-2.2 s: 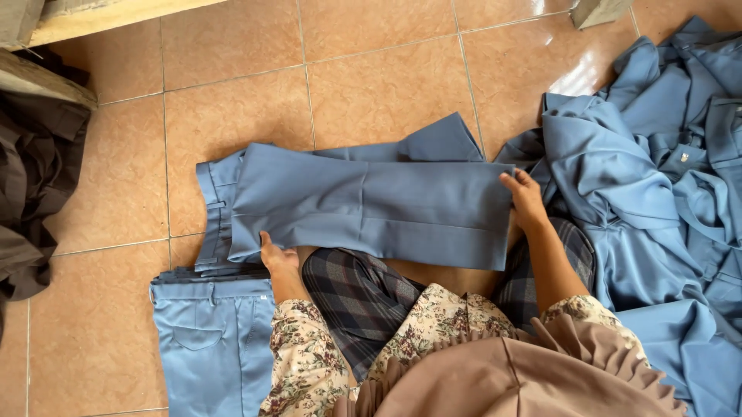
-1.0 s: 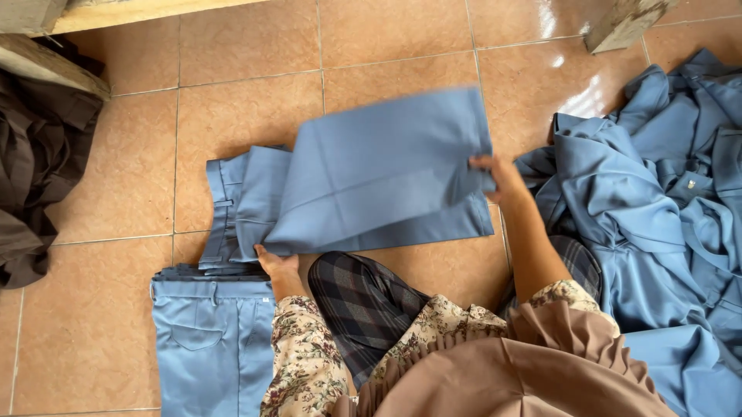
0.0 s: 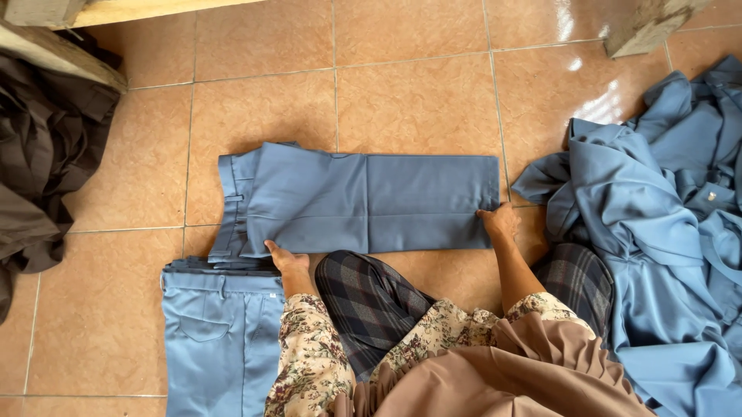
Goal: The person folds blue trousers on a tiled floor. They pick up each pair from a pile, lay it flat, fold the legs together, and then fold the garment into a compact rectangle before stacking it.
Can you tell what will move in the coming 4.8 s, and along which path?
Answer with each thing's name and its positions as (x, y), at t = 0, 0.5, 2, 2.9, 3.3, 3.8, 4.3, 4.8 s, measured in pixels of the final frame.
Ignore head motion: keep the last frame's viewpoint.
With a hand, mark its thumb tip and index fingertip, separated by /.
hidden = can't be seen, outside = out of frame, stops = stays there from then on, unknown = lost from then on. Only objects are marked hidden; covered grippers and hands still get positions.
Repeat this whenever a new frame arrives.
blue trousers: (357, 204) (377, 202) (387, 209) (380, 208) (440, 192) (463, 197) (456, 191) (456, 202)
left hand: (266, 246)/(280, 248) (289, 224)/(295, 242) (493, 291)/(491, 275) (382, 239)/(378, 213) (454, 237)/(441, 212) (516, 283)/(506, 264) (396, 223)/(370, 215) (417, 234)/(407, 235)
right hand: (477, 211)/(498, 206) (530, 176)/(546, 168) (415, 216)/(422, 185) (507, 224)/(514, 219) (567, 189)/(565, 186) (428, 220)/(428, 202) (473, 274)/(478, 241) (479, 276)/(484, 237)

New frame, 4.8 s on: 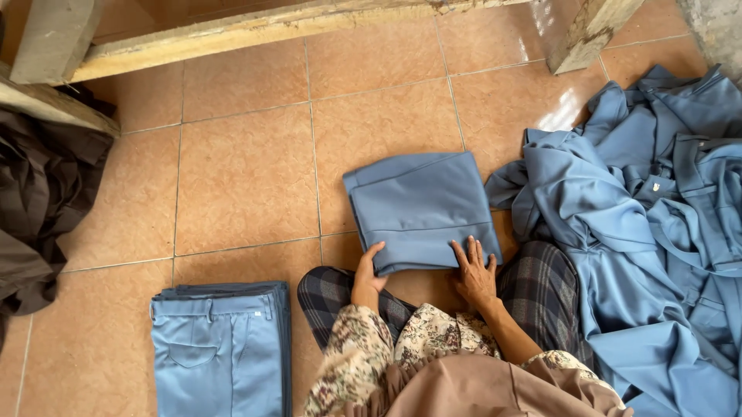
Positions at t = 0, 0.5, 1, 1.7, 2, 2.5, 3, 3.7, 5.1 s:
blue trousers: (422, 211) (358, 212) (401, 211) (399, 231) (413, 224) (287, 246) (258, 338) (261, 320) (261, 320)
left hand: (387, 242)/(381, 246) (388, 189)/(363, 187) (411, 255)/(414, 271) (396, 261)/(382, 265) (381, 261)/(372, 262) (206, 369)/(197, 364) outside outside (482, 234)/(473, 209)
right hand: (453, 280)/(453, 242) (420, 273)/(422, 257) (448, 261)/(458, 253) (457, 212)/(460, 218) (462, 200)/(469, 204) (270, 218)/(272, 195) (255, 328)/(263, 296) (260, 314)/(252, 292) (522, 241)/(541, 219)

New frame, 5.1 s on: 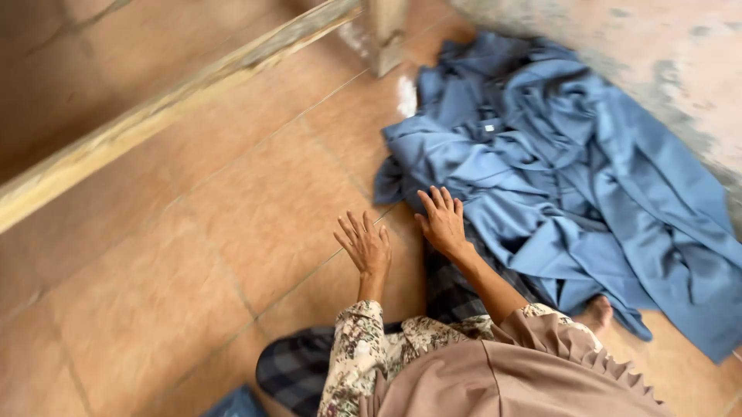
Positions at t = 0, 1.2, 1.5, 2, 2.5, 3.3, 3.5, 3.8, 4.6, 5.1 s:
blue trousers: (638, 185) (709, 155) (690, 173) (653, 193) (677, 174) (655, 170) (648, 176) (608, 183) (630, 110) (530, 124)
left hand: (384, 229)/(365, 213) (515, 154)/(501, 157) (519, 166)/(493, 153) (478, 207)/(456, 178) (479, 217)/(511, 184) (482, 191)/(475, 180) (470, 182)/(465, 178) (445, 172)/(447, 165) (450, 96)/(461, 67) (370, 201)/(376, 203)
right hand: (416, 217)/(419, 192) (561, 167)/(562, 172) (538, 251)/(535, 256) (531, 174)/(534, 155) (529, 217)/(520, 220) (488, 159)/(478, 160) (501, 157)/(491, 154) (530, 174)/(518, 177) (585, 100)/(587, 102) (494, 184)/(491, 184)

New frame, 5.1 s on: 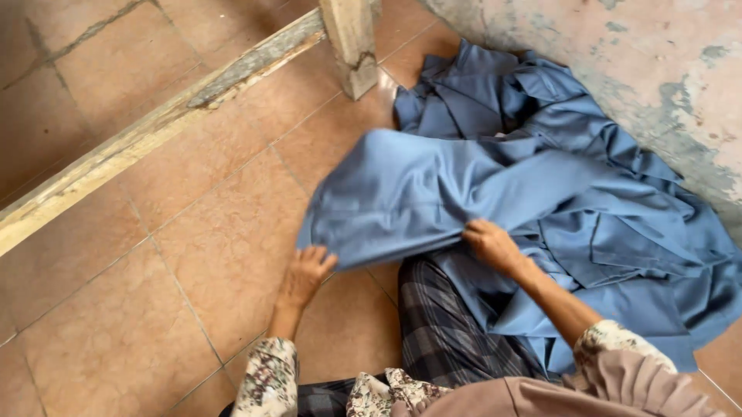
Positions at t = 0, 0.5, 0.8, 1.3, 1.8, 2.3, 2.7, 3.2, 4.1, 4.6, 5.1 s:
blue trousers: (487, 191) (437, 216) (374, 238) (326, 270) (285, 306) (243, 339) (247, 338) (232, 340) (234, 338) (224, 340) (232, 330)
left hand: (326, 256)/(331, 258) (258, 291)/(256, 297) (201, 360)/(200, 364) (243, 333)/(272, 349) (176, 394)/(197, 398) (205, 388)/(212, 409) (211, 387)/(213, 405) (206, 400)/(210, 409) (183, 409)/(198, 409) (178, 408)/(195, 410) outside
right hand: (467, 234)/(463, 234) (383, 251)/(381, 250) (331, 294)/(331, 295) (276, 332)/(284, 331) (312, 335)/(308, 335) (301, 337)/(292, 336) (358, 258)/(365, 243) (334, 248)/(317, 226) (335, 238)/(334, 223) (353, 222)/(346, 216) (355, 238)/(351, 240)

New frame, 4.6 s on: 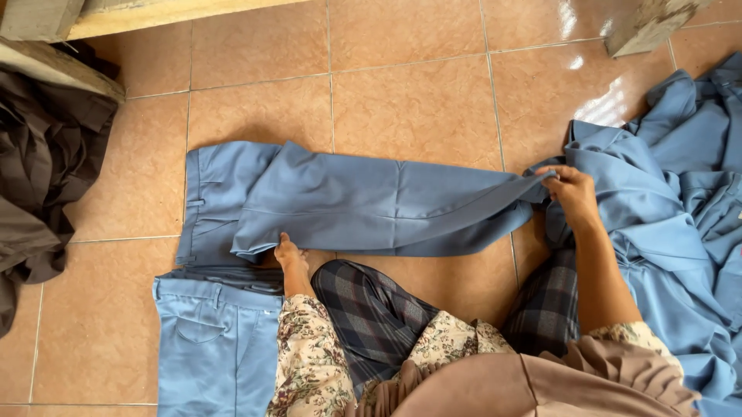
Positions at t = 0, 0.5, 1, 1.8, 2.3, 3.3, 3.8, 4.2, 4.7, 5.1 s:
blue trousers: (354, 206) (371, 203) (352, 211) (354, 199) (355, 199) (387, 211) (379, 208) (382, 210) (458, 206) (443, 200)
left hand: (282, 233)/(287, 243) (280, 245)/(288, 257) (300, 241)/(305, 254) (276, 229)/(271, 239) (375, 238)/(371, 221) (394, 225)/(393, 216) (381, 234)/(369, 219) (385, 253)/(377, 223) (472, 250)/(476, 229) (376, 206)/(387, 216)
right hand: (546, 181)/(543, 171) (566, 200)/(560, 199) (514, 213)/(525, 207) (521, 211)/(531, 203) (513, 219)/(526, 211) (424, 227)/(430, 200) (513, 224)/(526, 211) (500, 219)/(505, 201) (542, 198)/(550, 170) (419, 226)/(412, 205)

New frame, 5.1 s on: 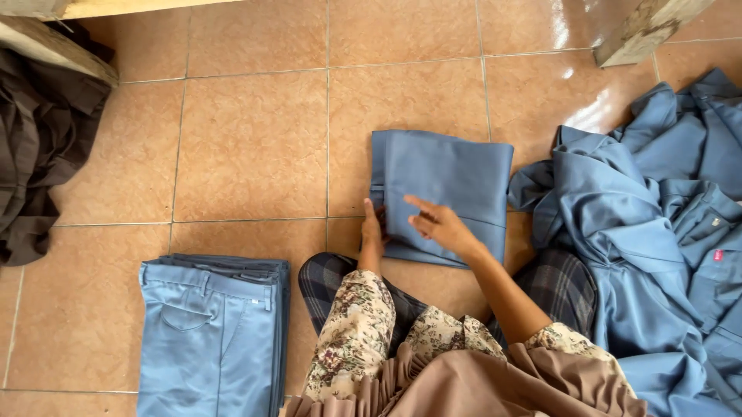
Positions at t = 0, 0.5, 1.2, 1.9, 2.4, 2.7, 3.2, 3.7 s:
blue trousers: (441, 195) (435, 197) (397, 212) (424, 197) (420, 200) (418, 213) (372, 218) (198, 377)
left hand: (373, 198)/(384, 210) (380, 236)/(356, 225) (368, 243)/(367, 240) (444, 247)/(435, 233) (427, 245)/(411, 247) (424, 249)/(402, 240) (326, 261)/(317, 248) outside
right hand: (417, 218)/(411, 197) (450, 263)/(464, 231) (443, 270)/(432, 237) (455, 250)/(460, 240) (447, 251)/(447, 245) (473, 199)/(472, 206) (424, 157)/(433, 159) (247, 313)/(249, 283)

